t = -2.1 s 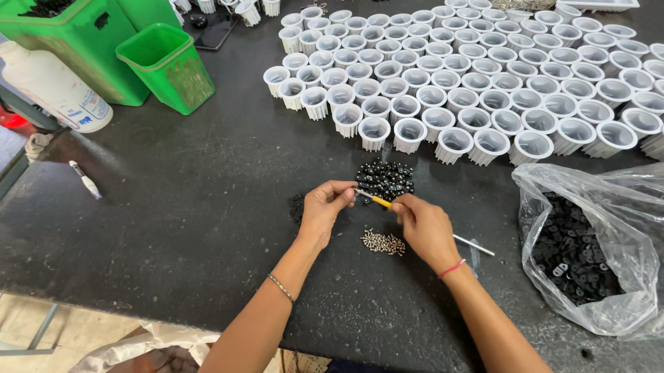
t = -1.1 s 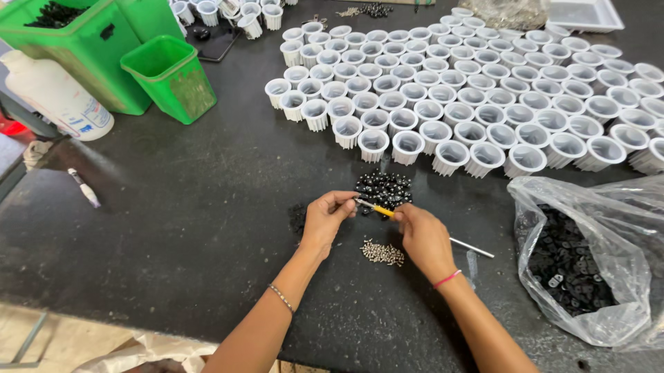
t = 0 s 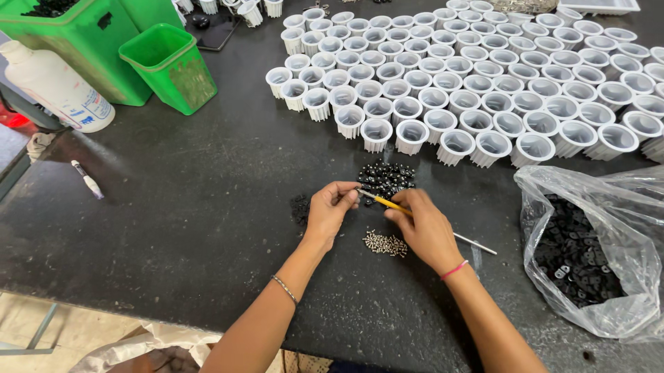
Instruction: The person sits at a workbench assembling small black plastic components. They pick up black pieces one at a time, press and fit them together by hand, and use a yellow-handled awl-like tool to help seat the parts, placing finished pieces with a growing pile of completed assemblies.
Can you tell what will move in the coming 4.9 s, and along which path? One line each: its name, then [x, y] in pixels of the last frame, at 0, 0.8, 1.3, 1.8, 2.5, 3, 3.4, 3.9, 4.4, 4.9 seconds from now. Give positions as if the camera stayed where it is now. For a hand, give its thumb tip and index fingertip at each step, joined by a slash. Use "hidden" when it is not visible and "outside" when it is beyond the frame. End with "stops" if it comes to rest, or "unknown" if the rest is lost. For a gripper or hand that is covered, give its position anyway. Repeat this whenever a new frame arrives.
yellow-handled awl tool: [425, 221] [429, 217] [428, 221] [427, 221] [448, 212] [466, 219] [467, 216] [465, 218] stops
left hand: [355, 192]/[360, 186] [357, 195]/[360, 188] [356, 194]/[359, 187] [357, 193]/[361, 187] [357, 193]/[362, 182] [331, 178]/[328, 157] [299, 193]/[292, 186] [328, 194]/[310, 175] [330, 192]/[330, 185] [326, 189]/[325, 182]
right hand: [395, 211]/[399, 202] [401, 205]/[402, 204] [398, 209]/[400, 206] [398, 207]/[400, 203] [428, 192]/[428, 190] [444, 194]/[450, 191] [450, 194]/[459, 182] [435, 197]/[440, 191] [423, 199]/[425, 195] [404, 234]/[396, 228]

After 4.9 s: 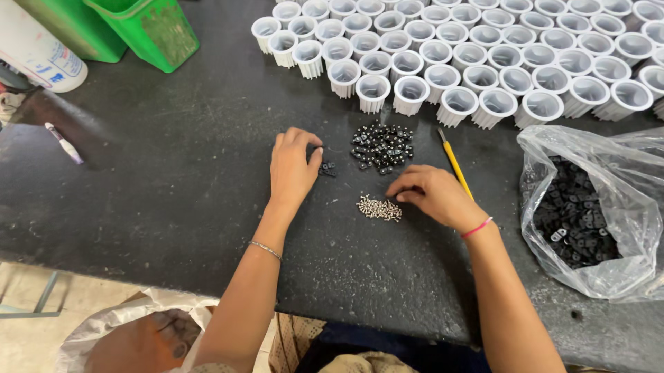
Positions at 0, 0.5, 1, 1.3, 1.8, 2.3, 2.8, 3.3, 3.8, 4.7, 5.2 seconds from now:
small black plastic piece: hidden [354, 152] [370, 142] [365, 148] [397, 165] [401, 169] [403, 173] [405, 176] [408, 177] [379, 160] [401, 170]
left hand: [318, 152]/[317, 145] [351, 158]/[350, 145] [367, 149]/[368, 139] [364, 153]/[365, 141] [393, 170]/[391, 162] [396, 175]/[394, 168] [398, 180]/[397, 171] [400, 181]/[399, 174] [402, 183]/[402, 175] [371, 161]/[370, 159] [396, 175]/[396, 168]
right hand: [400, 199]/[391, 192] [391, 207]/[385, 199] [399, 178]/[400, 171] [417, 160]/[415, 151] [421, 167]/[422, 161] [416, 175]/[419, 169] [409, 181]/[412, 176] [411, 182]/[410, 167] [414, 180]/[411, 172] [402, 210]/[401, 205] [416, 176]/[419, 169]

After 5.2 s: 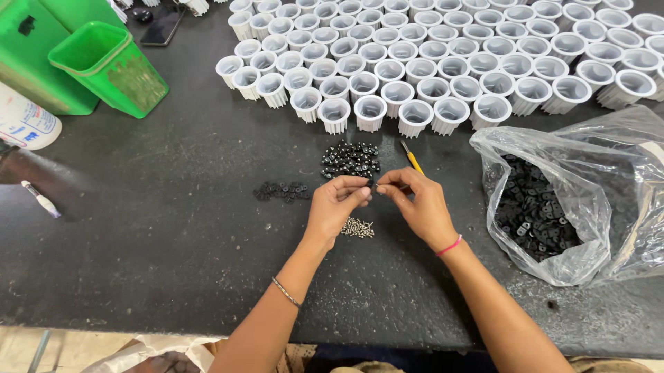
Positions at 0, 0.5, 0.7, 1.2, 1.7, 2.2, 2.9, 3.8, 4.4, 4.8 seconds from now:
small black plastic piece: [370, 184] [373, 187] [374, 188] [383, 193] [381, 187] [382, 196] [384, 191] hidden hidden hidden
small black plastic piece: hidden hidden hidden hidden hidden hidden hidden hidden [341, 177] [360, 183]
left hand: [366, 190]/[366, 183] [370, 193]/[369, 187] [372, 195]/[371, 188] [379, 201]/[378, 194] [377, 195]/[376, 190] [380, 202]/[380, 195] [382, 197]/[380, 192] [303, 192]/[299, 184] [339, 182]/[338, 175] [354, 189]/[358, 180]
right hand: [383, 189]/[386, 182] [381, 190]/[385, 183] [382, 190]/[385, 183] [389, 193]/[388, 190] [388, 189]/[384, 186] [385, 192]/[386, 191] [386, 188]/[390, 188] [380, 196]/[380, 191] [374, 232]/[369, 222] [378, 205]/[378, 198]

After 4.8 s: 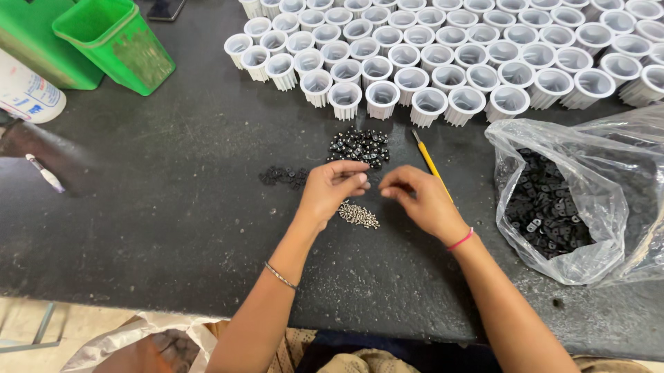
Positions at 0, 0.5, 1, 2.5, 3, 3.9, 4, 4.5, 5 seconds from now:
small black plastic piece: [368, 171] [381, 175] [385, 178] [361, 159] [363, 161] [385, 176] [386, 176] [391, 184] hidden
left hand: [362, 178]/[366, 168] [375, 179]/[374, 174] [380, 184]/[379, 177] [355, 160]/[356, 153] [361, 167]/[363, 154] [384, 183]/[381, 177] [382, 185]/[380, 179] [387, 190]/[384, 186] [344, 154]/[337, 137]
right hand: [386, 194]/[386, 187] [394, 180]/[394, 174] [393, 181]/[394, 175] [368, 212]/[363, 206] [378, 191]/[379, 183] [392, 177]/[394, 173] [393, 177]/[394, 173] [396, 182]/[395, 179] [390, 175]/[389, 167]

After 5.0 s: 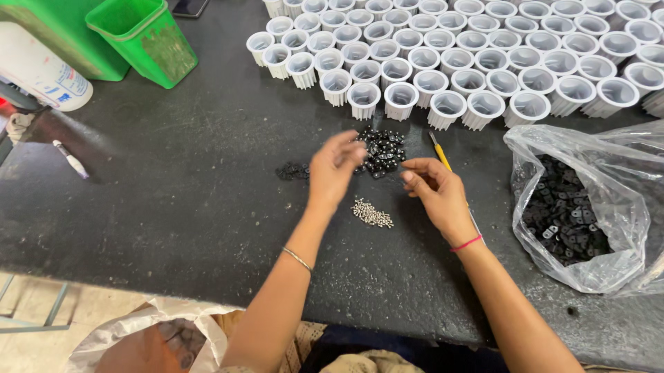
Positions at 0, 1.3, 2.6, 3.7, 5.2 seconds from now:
small black plastic piece: hidden [353, 157] [381, 172] [402, 182] [389, 166]
left hand: [361, 152]/[355, 136] [348, 159]/[347, 156] [375, 174]/[375, 165] [397, 185]/[398, 177] [384, 171]/[384, 163]
right hand: [406, 176]/[404, 167] [380, 207]/[376, 199] [397, 180]/[400, 173] [408, 181]/[407, 179] [408, 168]/[406, 162]

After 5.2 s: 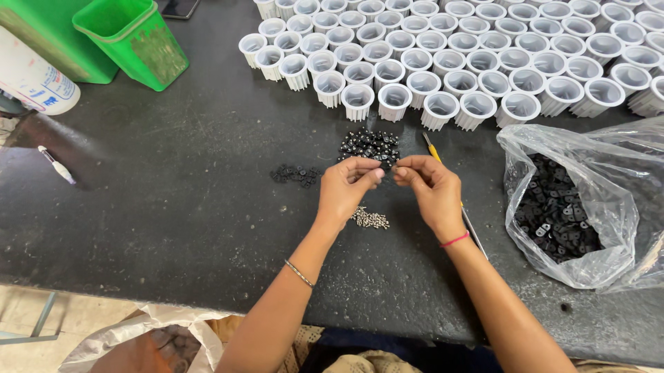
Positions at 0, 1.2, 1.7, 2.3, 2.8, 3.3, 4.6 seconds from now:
small black plastic piece: [384, 167] [397, 179] [395, 177] hidden hidden hidden hidden
small black plastic piece: hidden hidden hidden hidden hidden [338, 157] [386, 176]
left hand: [379, 172]/[378, 164] [390, 182]/[390, 176] [391, 179]/[390, 175] [297, 156]/[295, 151] [316, 177]/[313, 168] [337, 158]/[330, 155] [382, 183]/[378, 176]
right hand: [403, 169]/[401, 163] [402, 181]/[399, 175] [400, 176]/[400, 167] [411, 170]/[409, 161] [398, 181]/[395, 175] [376, 207]/[373, 200] [397, 179]/[397, 172]

